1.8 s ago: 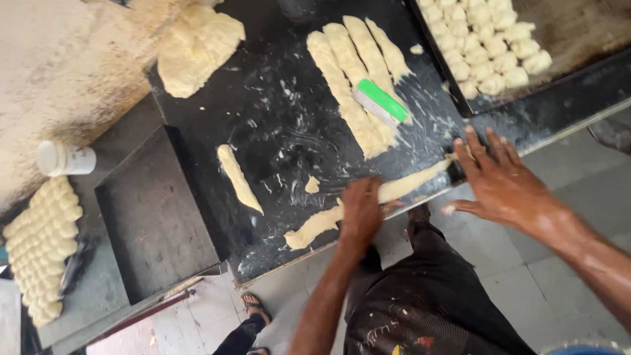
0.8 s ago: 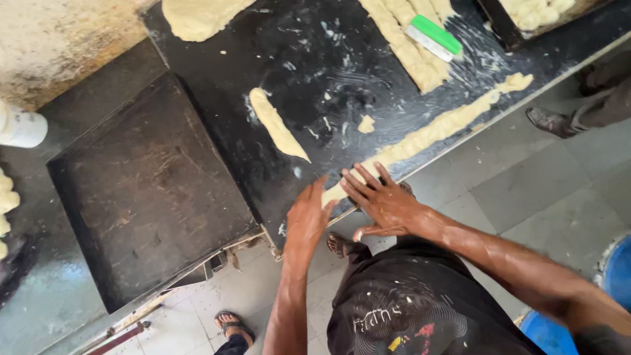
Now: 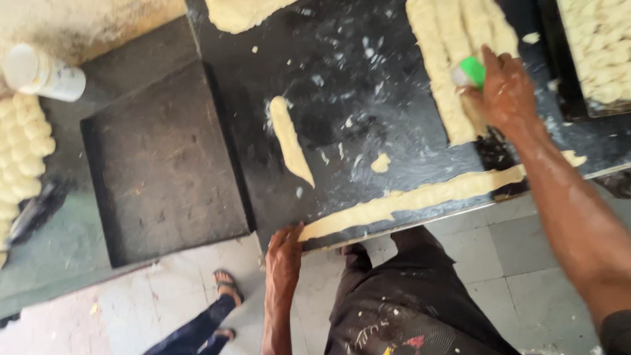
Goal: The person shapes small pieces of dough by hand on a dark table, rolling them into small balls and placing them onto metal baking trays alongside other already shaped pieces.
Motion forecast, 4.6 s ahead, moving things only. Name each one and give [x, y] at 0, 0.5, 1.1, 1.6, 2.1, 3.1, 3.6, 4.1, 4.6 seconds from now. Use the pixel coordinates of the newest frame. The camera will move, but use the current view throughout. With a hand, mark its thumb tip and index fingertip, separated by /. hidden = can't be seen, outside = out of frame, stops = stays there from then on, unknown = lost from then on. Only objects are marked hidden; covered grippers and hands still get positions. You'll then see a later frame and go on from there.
green-handled dough scraper: [469, 73] [329, 180] [364, 173] [406, 163] [457, 154] [520, 127] [485, 78] [471, 62] [471, 62]
long dough strip: [434, 194] [446, 199] [446, 199] [446, 199] [446, 199] hidden hidden hidden hidden
small dough piece: hidden hidden [301, 216] [310, 230] [319, 227] [314, 223] stops
small dough piece: hidden hidden hidden hidden hidden hidden [403, 186] [391, 177] [402, 122]
left hand: [298, 242]/[300, 219] [332, 234]/[303, 210] [295, 226]/[293, 205] [315, 233]/[312, 214] [322, 231]/[323, 212] [364, 209]/[361, 190] [404, 189]/[402, 173] [393, 181]/[386, 168] [403, 124]/[397, 111]
right hand: [467, 86]/[492, 44] [327, 193]/[323, 170] [353, 187]/[354, 168] [402, 179]/[409, 155] [451, 163]/[467, 143] [525, 132]/[539, 107] [492, 73]/[510, 38] [543, 157]/[546, 147] [406, 155]/[395, 143]

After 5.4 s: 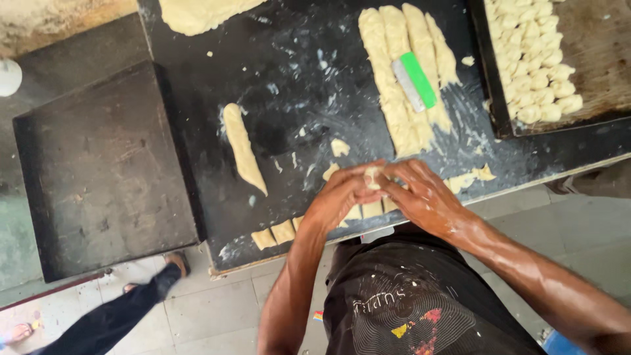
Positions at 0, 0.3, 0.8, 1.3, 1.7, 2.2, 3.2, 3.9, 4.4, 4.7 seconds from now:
small dough piece: hidden hidden hidden hidden hidden hidden hidden hidden [371, 173] [369, 192]
small dough piece: hidden hidden hidden hidden [409, 170] [398, 177] [468, 149] hidden hidden hidden
small dough piece: [374, 177] [419, 160] [508, 86] hidden hidden hidden hidden hidden hidden hidden
left hand: [367, 184]/[382, 165] [422, 167]/[417, 149] [509, 94]/[513, 74] [419, 117]/[416, 103] [411, 185]/[417, 172] [398, 187]/[393, 161] [452, 152]/[458, 143] [391, 165]/[391, 154] [352, 176]/[364, 165] [372, 197]/[367, 184]
right hand: [387, 197]/[373, 177] [432, 163]/[421, 147] [509, 93]/[504, 78] [568, 19]/[560, 16] [470, 167]/[463, 148] [412, 180]/[406, 165] [484, 164]/[477, 145] [629, 2]/outside [444, 188]/[454, 170] [404, 207]/[392, 198]

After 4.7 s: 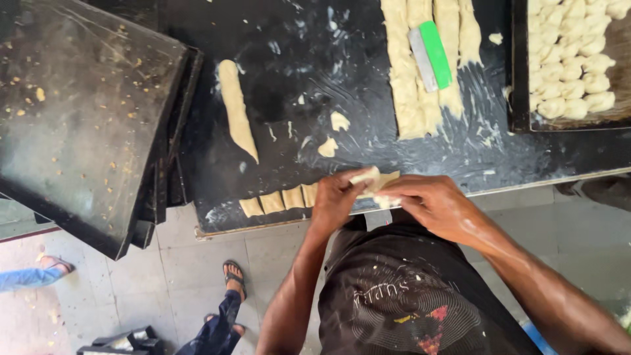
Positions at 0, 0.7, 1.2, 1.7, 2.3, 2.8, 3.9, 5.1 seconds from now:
small dough piece: hidden hidden hidden [372, 180] [343, 182] [322, 184] [370, 188] outside
small dough piece: [367, 178] [381, 188] [399, 171] [496, 144] outside hidden hidden hidden
left hand: [369, 184]/[367, 169] [358, 216]/[373, 199] [390, 173]/[384, 157] [479, 154]/[484, 142] [393, 184]/[397, 174] [321, 191]/[316, 175] [371, 196]/[369, 179] [412, 126]/[423, 121]
right hand: [398, 199]/[388, 189] [387, 201]/[388, 175] [433, 186]/[416, 151] [504, 153]/[502, 137] outside [333, 131]/[332, 117] [382, 192]/[373, 173] outside

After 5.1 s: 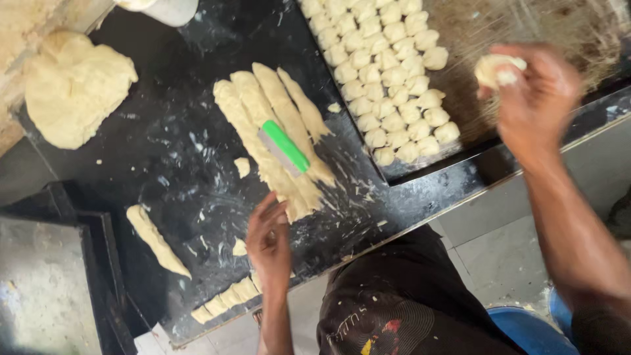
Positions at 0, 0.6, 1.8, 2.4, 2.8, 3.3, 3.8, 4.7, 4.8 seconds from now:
small dough piece: hidden [266, 285] [266, 285] [266, 285] [266, 285] [266, 285] [263, 276] [249, 283] [255, 286]
small dough piece: hidden [269, 254] [285, 258] [315, 249] [373, 204] [448, 93] hidden hidden hidden
left hand: [284, 219]/[289, 215] [249, 271]/[252, 257] [266, 295]/[266, 278] [304, 259]/[301, 239] [359, 223]/[364, 202] [249, 249]/[248, 235] [258, 290]/[258, 276] [250, 298]/[241, 271] [256, 300]/[244, 270]
right hand: [495, 75]/[485, 61] [239, 180]/[226, 163] [273, 292]/[259, 273] [305, 276]/[287, 257] [375, 216]/[363, 200] [454, 108]/[489, 49] [316, 191]/[306, 193] [245, 291]/[229, 270] [249, 290]/[239, 278]

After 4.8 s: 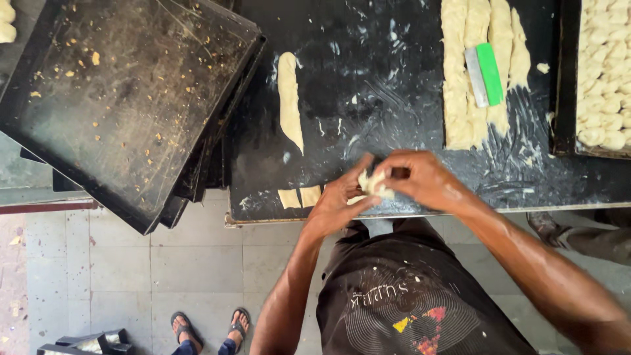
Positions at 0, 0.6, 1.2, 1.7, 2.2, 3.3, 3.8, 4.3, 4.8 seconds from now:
small dough piece: [323, 190] [323, 190] [323, 190] [323, 190] [323, 190] [387, 154] [399, 180] [485, 178] outside
small dough piece: [374, 183] [397, 179] [460, 158] outside hidden hidden hidden hidden hidden
left hand: [371, 196]/[367, 165] [407, 191]/[405, 171] [448, 163]/[451, 161] [510, 117]/[521, 114] [298, 187]/[299, 172] [384, 156]/[385, 145] [401, 186]/[410, 169] [481, 187]/[485, 168] [529, 145]/[546, 138]
right hand: [379, 180]/[375, 164] [412, 185]/[406, 174] [481, 176]/[476, 156] outside [621, 91]/[614, 83] [423, 188]/[411, 173] [419, 204]/[408, 186] [489, 197]/[488, 179] outside

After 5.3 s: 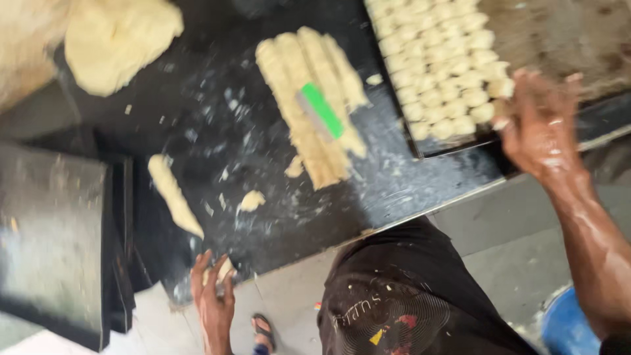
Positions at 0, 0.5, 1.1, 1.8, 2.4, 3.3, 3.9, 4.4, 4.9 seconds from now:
small dough piece: [213, 271] [213, 271] [213, 271] [213, 271] [213, 271] [213, 271] [213, 271] [183, 291] [247, 264]
small dough piece: [224, 268] [217, 257] [270, 191] [288, 241] [301, 241] outside hidden hidden hidden
left hand: [227, 272]/[225, 257] [197, 275]/[204, 257] [262, 200]/[256, 187] [283, 254]/[292, 234] [295, 252]/[293, 238] [331, 153]/[338, 136] [202, 276]/[192, 267] [175, 303]/[169, 294] [235, 276]/[232, 259]
right hand: [509, 116]/[528, 75] [295, 191]/[299, 185] [291, 230]/[279, 222] [291, 277]/[273, 264] [319, 299]/[309, 299] outside [415, 3]/outside [247, 231]/[241, 224] [304, 178]/[286, 170]

